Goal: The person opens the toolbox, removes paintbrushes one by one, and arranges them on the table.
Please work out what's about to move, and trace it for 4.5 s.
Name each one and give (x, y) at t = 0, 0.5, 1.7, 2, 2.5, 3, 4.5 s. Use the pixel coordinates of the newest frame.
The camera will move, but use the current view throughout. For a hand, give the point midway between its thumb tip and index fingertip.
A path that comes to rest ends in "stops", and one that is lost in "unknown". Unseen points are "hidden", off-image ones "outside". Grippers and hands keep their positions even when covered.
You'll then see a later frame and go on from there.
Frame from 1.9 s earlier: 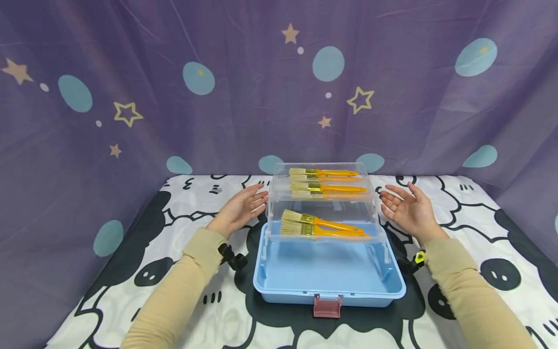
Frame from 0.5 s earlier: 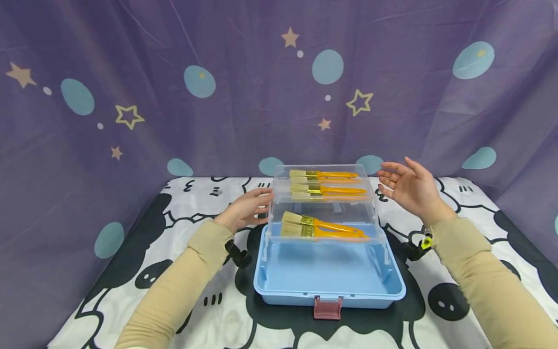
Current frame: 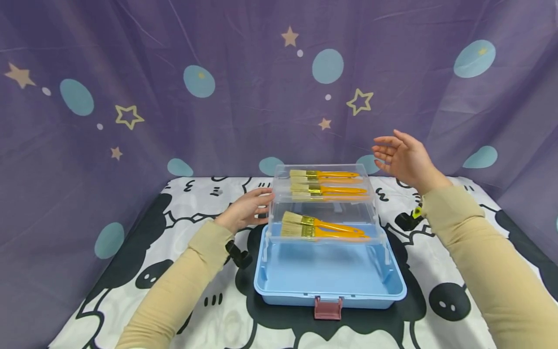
right hand: (377, 136) (352, 135) (333, 169) (335, 171) stops

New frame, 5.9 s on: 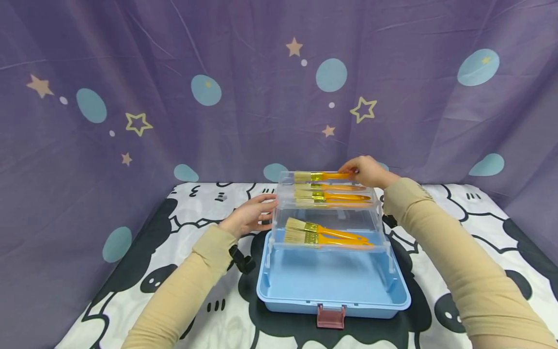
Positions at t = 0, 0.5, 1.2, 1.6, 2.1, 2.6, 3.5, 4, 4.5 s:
orange-handled paintbrush: (327, 176) (327, 171) (328, 161) (336, 160) (344, 166) (353, 169) (401, 162) (401, 176) (401, 189)
right hand: (340, 174) (339, 171) (344, 165) (353, 165) (362, 173) (368, 183) (400, 177) unknown

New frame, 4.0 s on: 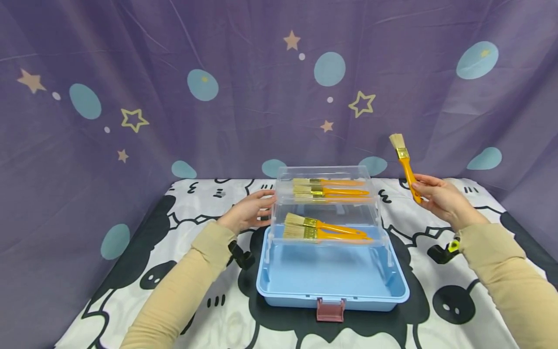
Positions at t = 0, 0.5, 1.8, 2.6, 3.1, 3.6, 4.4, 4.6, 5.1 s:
orange-handled paintbrush: (399, 171) (399, 184) (390, 208) stops

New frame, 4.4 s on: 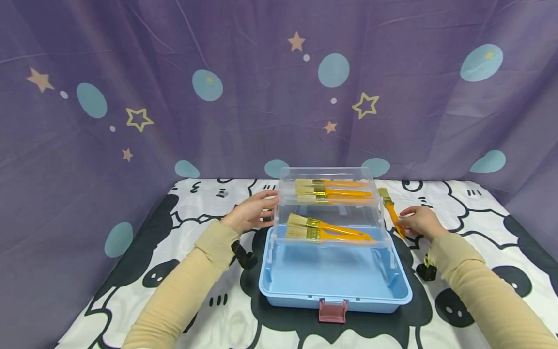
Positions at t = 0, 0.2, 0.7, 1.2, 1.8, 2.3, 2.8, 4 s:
right hand: (393, 221) (394, 219) (392, 214) (390, 206) (393, 198) (393, 186) (386, 175) (352, 159)

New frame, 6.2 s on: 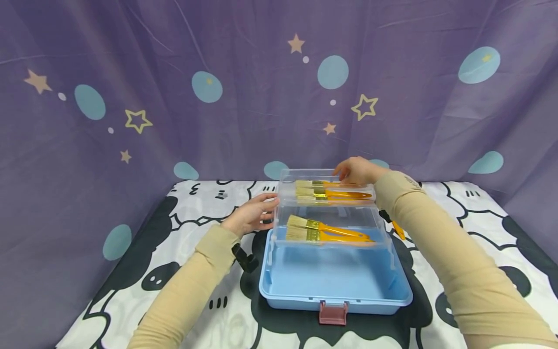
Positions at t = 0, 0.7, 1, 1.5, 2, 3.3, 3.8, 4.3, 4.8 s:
orange-handled paintbrush: (331, 184) (331, 184) (332, 183) (333, 182) (333, 182) (333, 179) (333, 172) (335, 162) (338, 160)
right hand: (331, 180) (331, 180) (332, 180) (330, 181) (331, 180) (332, 179) (333, 172) (335, 165) (337, 165)

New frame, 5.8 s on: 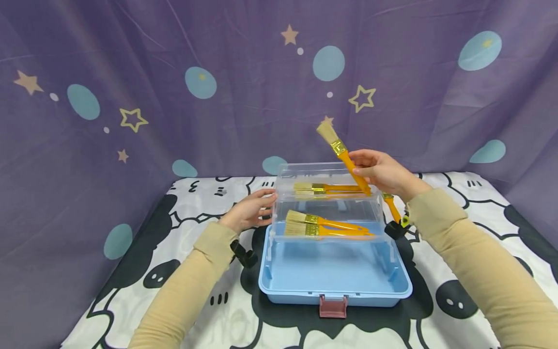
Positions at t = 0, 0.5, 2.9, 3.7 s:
orange-handled paintbrush: (344, 157) (360, 154) (406, 204) (406, 204)
right hand: (341, 163) (355, 159) (402, 203) (401, 207)

